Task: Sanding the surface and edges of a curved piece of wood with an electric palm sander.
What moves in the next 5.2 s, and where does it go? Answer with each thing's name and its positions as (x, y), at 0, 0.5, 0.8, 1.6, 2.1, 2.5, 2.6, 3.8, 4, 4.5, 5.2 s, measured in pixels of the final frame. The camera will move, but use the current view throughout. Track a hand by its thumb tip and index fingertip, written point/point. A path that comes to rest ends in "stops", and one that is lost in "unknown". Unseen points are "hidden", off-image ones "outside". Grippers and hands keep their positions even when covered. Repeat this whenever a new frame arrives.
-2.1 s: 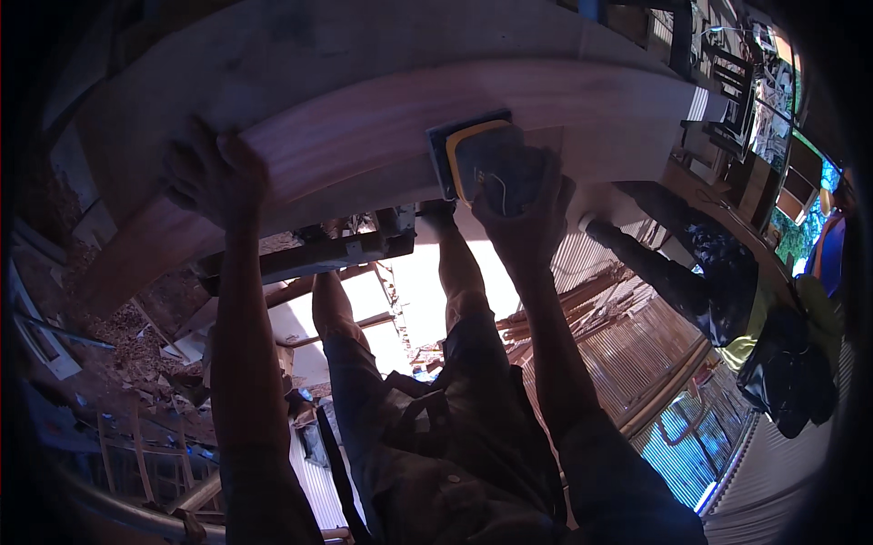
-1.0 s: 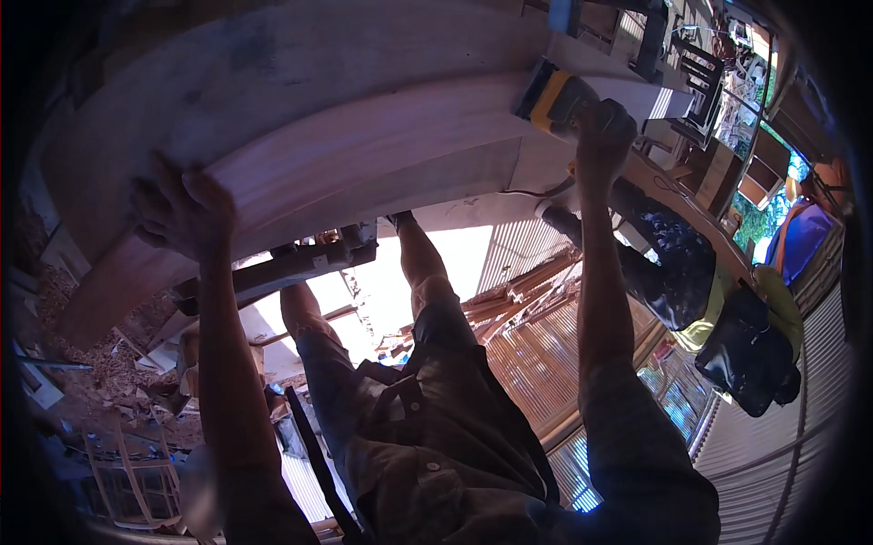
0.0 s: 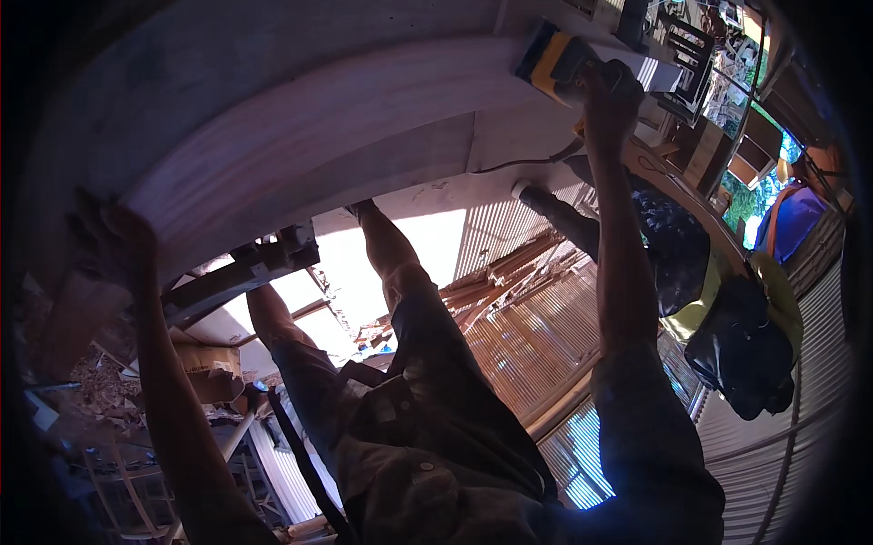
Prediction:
yellow and grey electric palm sander: (562, 65) (495, 78) (567, 66) (529, 55) (513, 43) (475, 51) (369, 89) (563, 98) (599, 90) (584, 90) (380, 175)
right hand: (580, 73)/(620, 72) (506, 89)/(559, 65) (582, 76)/(606, 66) (535, 67)/(595, 47) (528, 54)/(580, 28) (491, 65)/(554, 37) (373, 105)/(449, 35) (571, 110)/(607, 97) (612, 101)/(636, 96) (603, 100)/(626, 93) (377, 213)/(445, 158)

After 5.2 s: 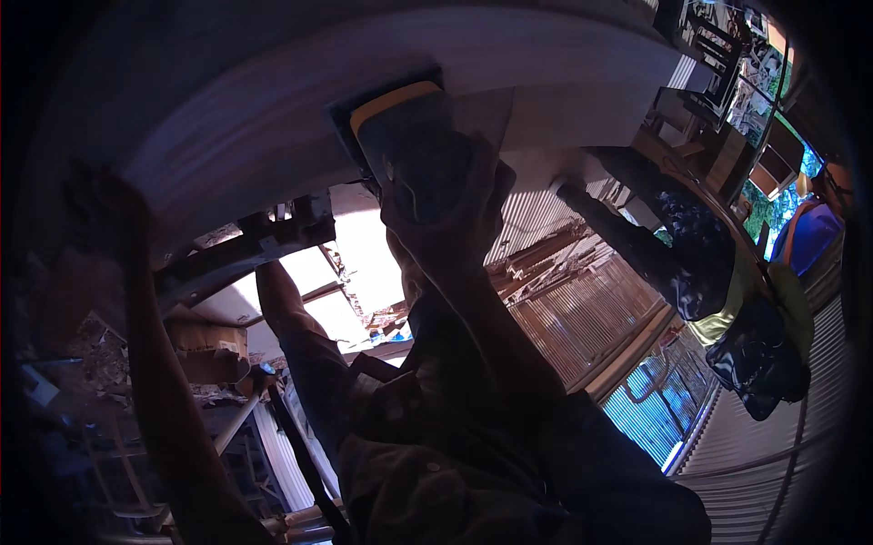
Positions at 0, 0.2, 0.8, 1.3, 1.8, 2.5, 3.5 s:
yellow and grey electric palm sander: (406, 143) (417, 133) (466, 81) (440, 96) (230, 167) (246, 119) (375, 40)
right hand: (401, 186)/(482, 127) (412, 173)/(495, 111) (480, 103)/(552, 68) (444, 127)/(520, 78) (248, 199)/(273, 105) (259, 147)/(293, 46) (371, 59)/(475, 5)

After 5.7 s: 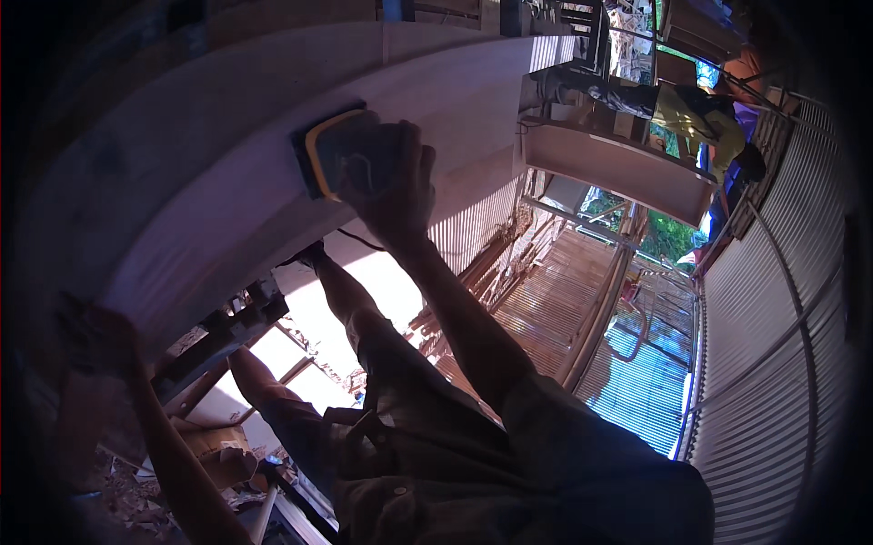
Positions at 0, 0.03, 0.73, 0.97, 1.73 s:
yellow and grey electric palm sander: (346, 153) (373, 142) (269, 171) (197, 249) (208, 289)
left hand: (89, 306)/(66, 290) (89, 306)/(66, 291) (89, 306)/(63, 293) (91, 309)/(65, 298) (79, 385)/(64, 396)
right hand: (345, 174)/(393, 126) (369, 156)/(413, 118) (275, 184)/(332, 123) (211, 271)/(220, 198) (247, 305)/(194, 274)

